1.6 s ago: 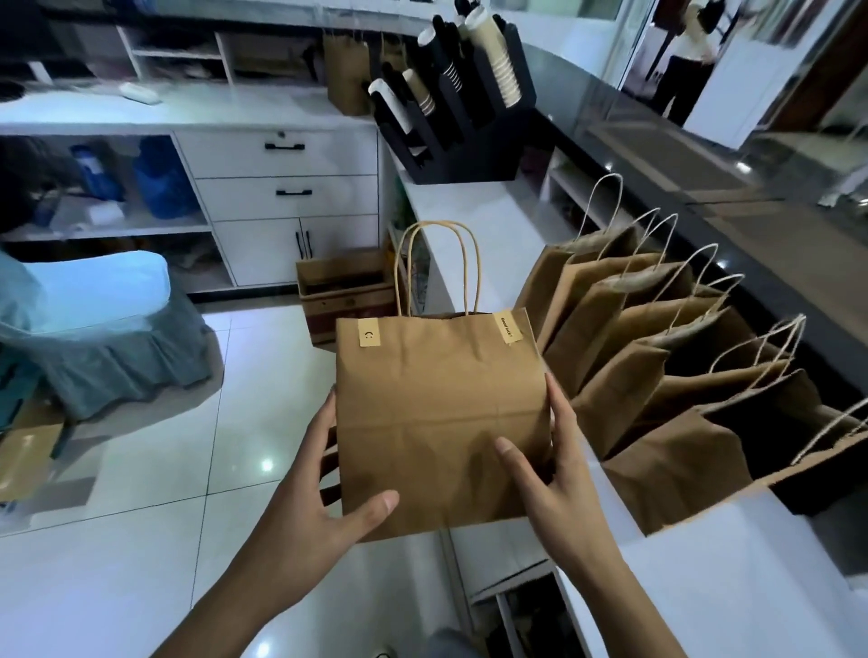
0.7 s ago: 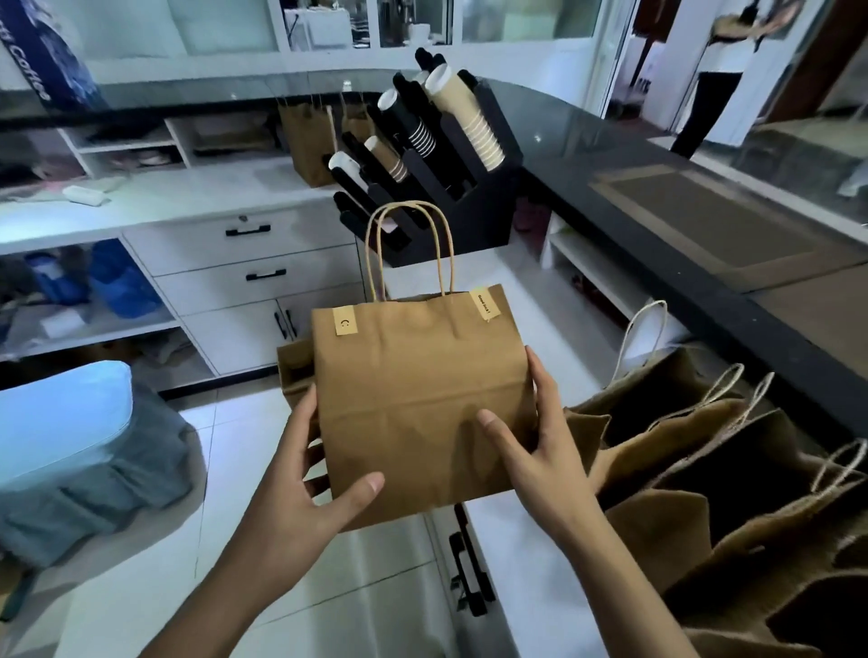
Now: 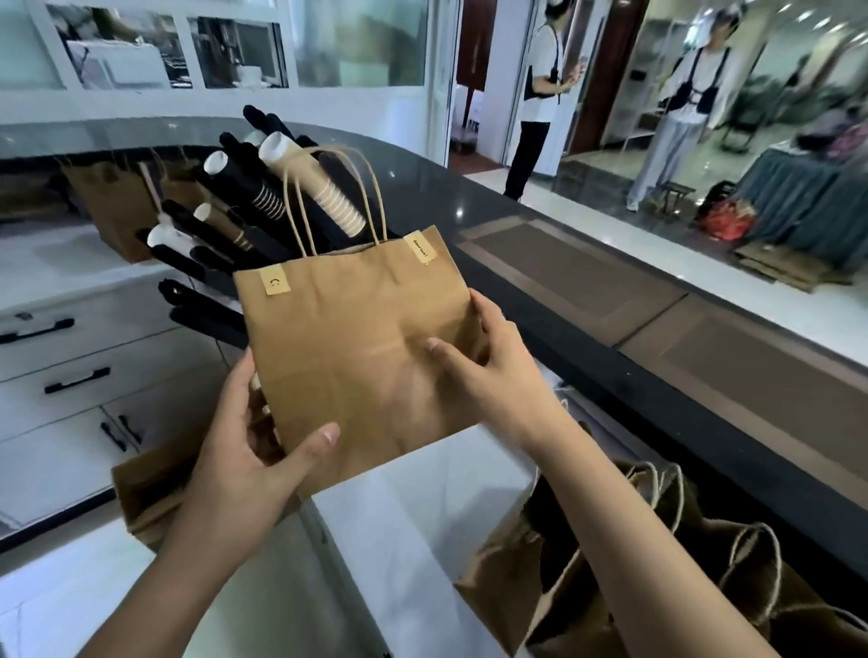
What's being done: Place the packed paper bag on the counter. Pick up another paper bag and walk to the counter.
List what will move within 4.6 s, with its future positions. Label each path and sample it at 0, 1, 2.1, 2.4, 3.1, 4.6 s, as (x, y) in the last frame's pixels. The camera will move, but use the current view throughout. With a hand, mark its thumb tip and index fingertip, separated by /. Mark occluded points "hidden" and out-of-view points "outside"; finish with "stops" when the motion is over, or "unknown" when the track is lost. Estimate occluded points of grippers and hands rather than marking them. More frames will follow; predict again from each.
sealed brown paper bag: (364, 355) (423, 193) (489, 180) (493, 181) (498, 177) (484, 192)
left hand: (331, 434)/(270, 337) (418, 254)/(393, 197) (489, 235)/(476, 188) (494, 237)/(484, 191) (499, 239)/(491, 190) (559, 367)/(582, 338)
right hand: (428, 339)/(456, 288) (491, 200)/(507, 189) (540, 194)/(539, 187) (538, 193)/(547, 189) (535, 201)/(548, 193) (734, 321)/(761, 300)

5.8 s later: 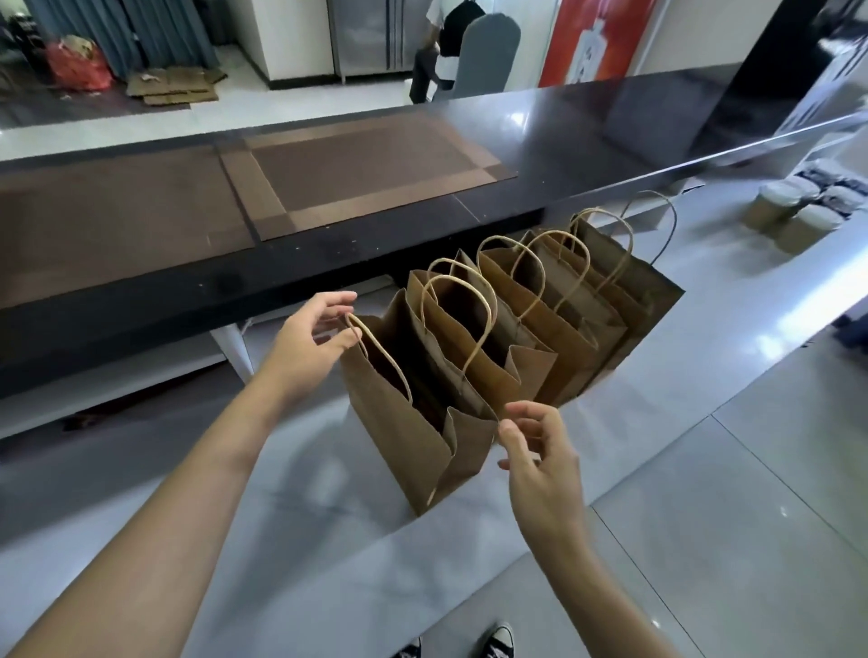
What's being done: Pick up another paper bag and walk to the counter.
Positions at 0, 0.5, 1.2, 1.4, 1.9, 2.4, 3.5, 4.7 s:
open brown paper bag: (414, 407) (406, 410) (396, 449) (411, 465) (543, 510) (781, 544) outside outside
left hand: (354, 334)/(360, 298) (339, 352)/(368, 322) (310, 439)/(341, 359) (328, 467)/(358, 372) (489, 525)/(515, 407) (773, 543)/(788, 429) outside outside
right hand: (504, 422)/(506, 411) (489, 445)/(489, 438) (500, 463)/(501, 418) (529, 497)/(526, 439) (726, 581)/(702, 510) outside outside outside

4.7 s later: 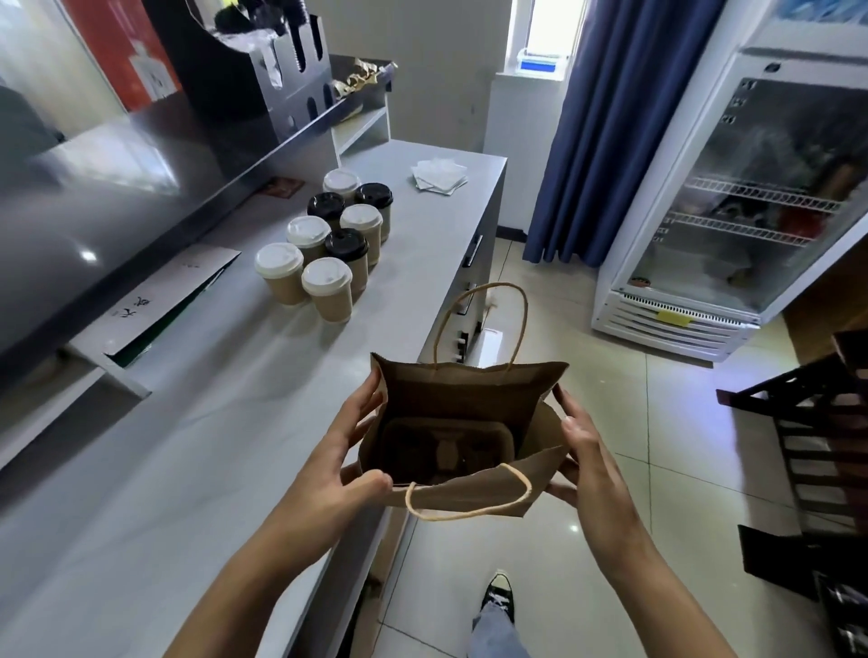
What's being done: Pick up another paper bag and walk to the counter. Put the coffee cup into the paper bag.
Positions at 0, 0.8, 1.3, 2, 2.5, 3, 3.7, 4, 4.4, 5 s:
open brown paper bag: (461, 437) (525, 278) (482, 221) (444, 197) (436, 177) (437, 181) (430, 180) stops
coffee cup with black lid: (374, 209) (374, 209) (374, 209) (374, 209) (374, 209) (374, 209) (374, 209) (374, 209) (379, 200) (389, 151)
left hand: (395, 470)/(388, 361) (492, 304)/(464, 236) (461, 237)/(422, 198) (444, 206)/(393, 189) (440, 183)/(392, 180) (412, 194)/(402, 185) (440, 193)/(387, 187) (443, 193)/(387, 185) (446, 191)/(385, 179) (445, 188)/(381, 178)
right hand: (577, 412)/(564, 369) (593, 248)/(571, 235) (526, 186)/(515, 179) (467, 156)/(456, 156) (448, 146)/(428, 143) (446, 148)/(423, 144) (392, 174)/(375, 165) (393, 204)/(369, 195) (397, 209)/(368, 186) (402, 158)/(375, 128)

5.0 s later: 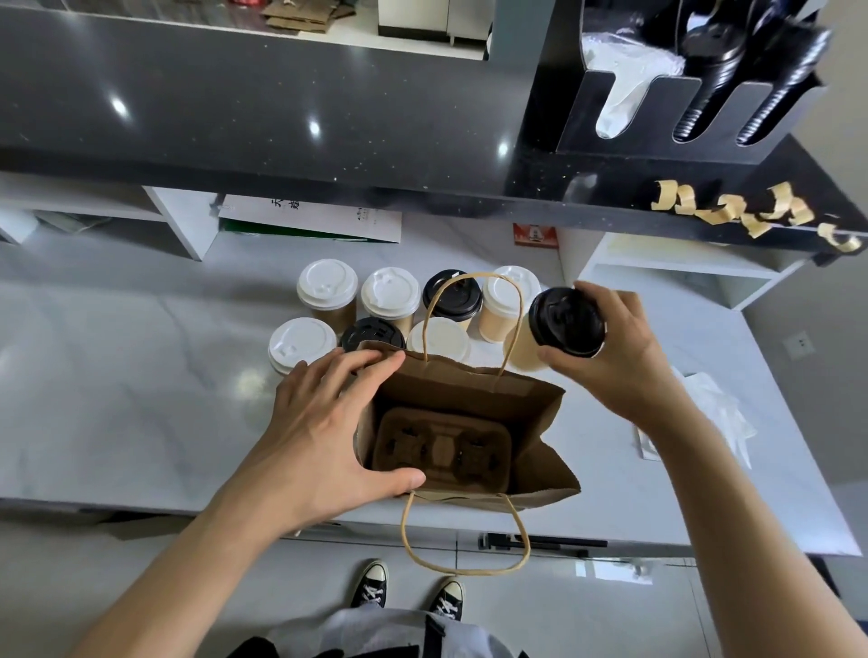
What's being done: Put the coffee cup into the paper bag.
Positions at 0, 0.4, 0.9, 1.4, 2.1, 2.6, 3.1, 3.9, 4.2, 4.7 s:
coffee cup with black lid: (556, 328) (614, 230) (479, 366) (415, 416) (396, 428) (394, 427) (398, 420) (400, 428) stops
left hand: (422, 478)/(401, 349) (422, 477)/(399, 343) (424, 475)/(399, 338) (427, 478)/(396, 332) (423, 474)/(396, 334) (423, 473)/(397, 332) (426, 466)/(398, 331) (421, 460)/(397, 336) stops
right hand: (545, 356)/(578, 286) (634, 273)/(694, 177) (490, 426)/(494, 301) (416, 462)/(395, 370) (405, 444)/(369, 386) (403, 430)/(367, 384) (415, 430)/(399, 362) (533, 297)/(542, 280) (497, 321)/(527, 267) (499, 313)/(536, 265)

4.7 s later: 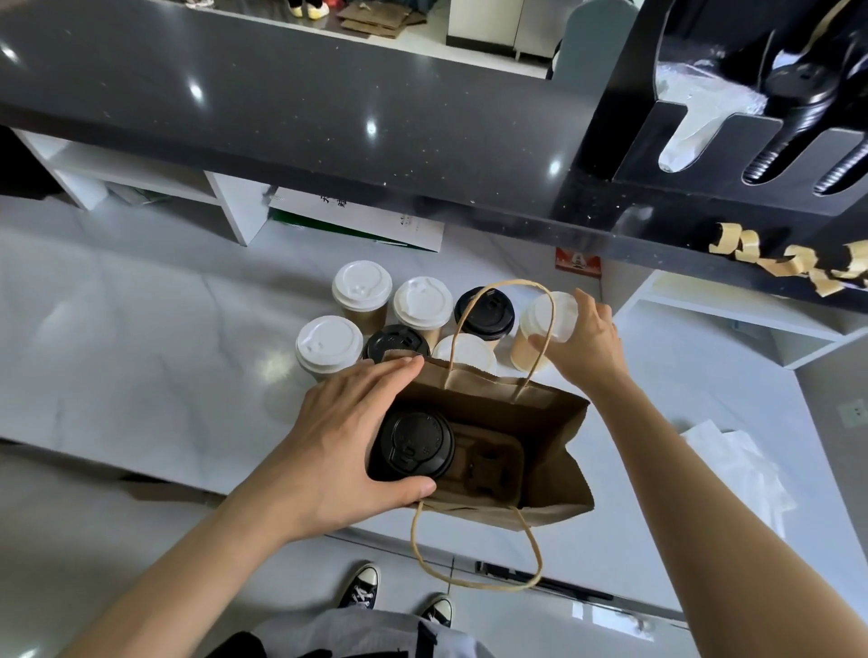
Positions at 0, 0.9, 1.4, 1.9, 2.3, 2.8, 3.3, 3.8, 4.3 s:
coffee cup with white lid: (545, 327) (542, 330) (532, 329) (528, 322) (529, 324) (533, 336) stops
right hand: (530, 338)/(576, 293) (522, 344)/(563, 299) (513, 343)/(536, 292) (515, 338)/(526, 302) (514, 338)/(527, 308) (528, 325)/(540, 332) (533, 323)/(545, 323) (532, 328)/(554, 324) (520, 330)/(553, 298)

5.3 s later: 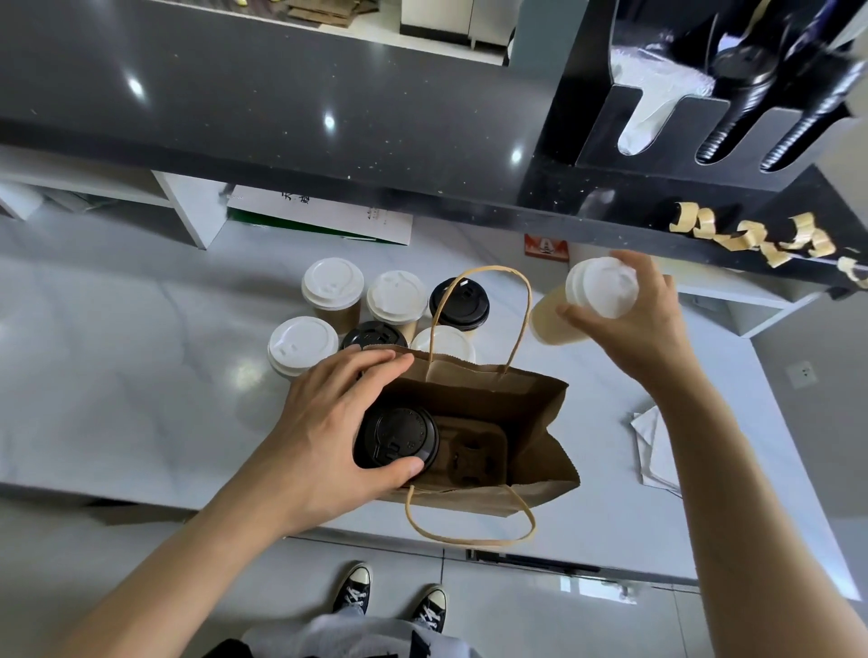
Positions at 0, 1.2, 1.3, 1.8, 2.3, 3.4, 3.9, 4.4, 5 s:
open brown paper bag: (464, 434) (445, 438) (445, 438) (446, 439) (449, 440) (448, 441) (451, 443) (450, 444) (457, 447)
coffee cup with white lid: (587, 298) (488, 415) (484, 421) (473, 430) (471, 441) (468, 447) (475, 450) (475, 450) (480, 464)
left hand: (418, 462)/(411, 355) (424, 486)/(413, 358) (424, 486)/(413, 358) (424, 491)/(414, 358) (425, 500)/(416, 361) (423, 504)/(415, 369) (423, 507)/(416, 369) (421, 507)/(417, 371) (422, 506)/(423, 376)
right hand: (565, 308)/(617, 254) (467, 466)/(469, 361) (465, 467)/(464, 370) (460, 475)/(458, 382) (470, 483)/(462, 395) (456, 464)/(463, 394) (480, 455)/(474, 410) (481, 443)/(470, 407) (540, 446)/(539, 424)

